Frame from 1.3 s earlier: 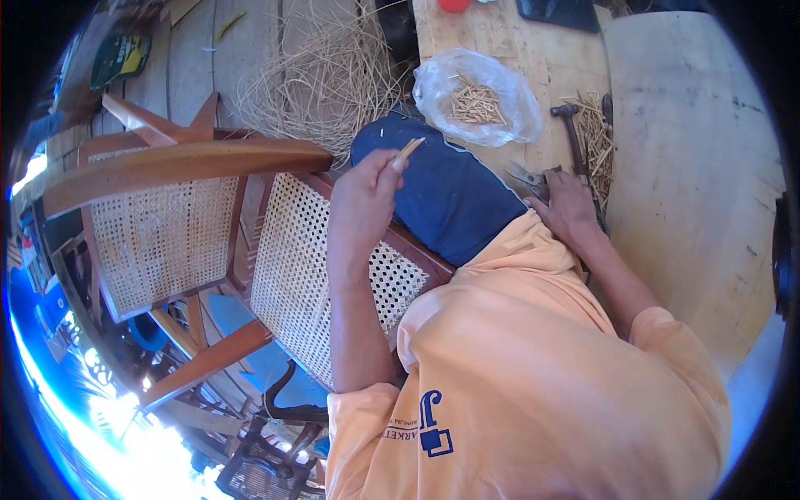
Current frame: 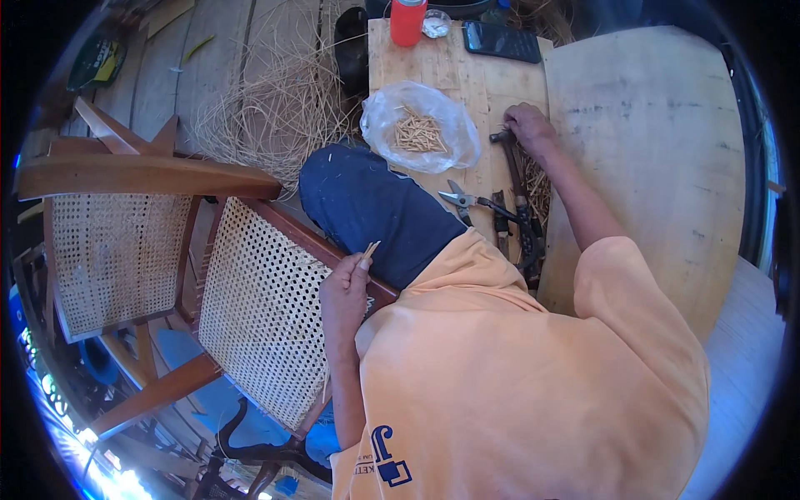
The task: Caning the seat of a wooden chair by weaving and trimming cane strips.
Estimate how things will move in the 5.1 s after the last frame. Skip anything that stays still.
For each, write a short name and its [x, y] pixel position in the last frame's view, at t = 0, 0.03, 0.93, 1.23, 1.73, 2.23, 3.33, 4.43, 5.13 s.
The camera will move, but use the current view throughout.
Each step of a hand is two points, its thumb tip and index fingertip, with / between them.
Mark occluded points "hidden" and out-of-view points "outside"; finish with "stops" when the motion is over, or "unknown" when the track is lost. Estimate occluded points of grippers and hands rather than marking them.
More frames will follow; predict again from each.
bunch of thin cane strips: [369, 252] [369, 253] [372, 251] [372, 251] [372, 251] [375, 250] [377, 252] [391, 225] [381, 236]
left hand: [365, 261]/[366, 258] [365, 260]/[366, 258] [368, 259]/[369, 255] [370, 258]/[370, 254] [369, 260]/[372, 257] [371, 259]/[372, 252] [373, 262]/[374, 256] [387, 232]/[385, 229] [372, 246]/[367, 238]
right hand: [507, 120]/[505, 118] [507, 120]/[505, 118] [443, 119]/[440, 112] [434, 119]/[432, 111] [434, 126]/[430, 116] [433, 119]/[430, 117] [415, 155]/[412, 154] [400, 214]/[395, 208] [411, 221]/[414, 217]

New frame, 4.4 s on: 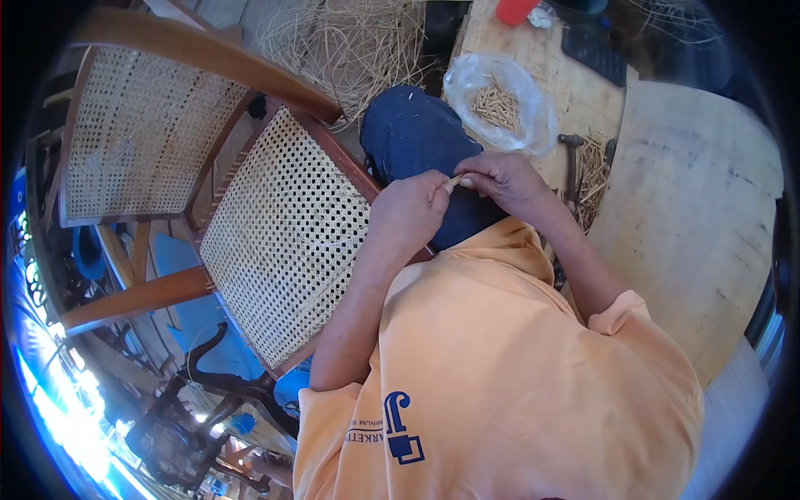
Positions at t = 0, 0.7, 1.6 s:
bunch of thin cane strips: [451, 184] [437, 191] [398, 140]
left hand: [447, 188]/[443, 185] [426, 198]/[422, 189] [388, 144]/[384, 139]
right hand: [464, 176]/[459, 168] [472, 186]/[474, 184] [549, 207]/[546, 195]

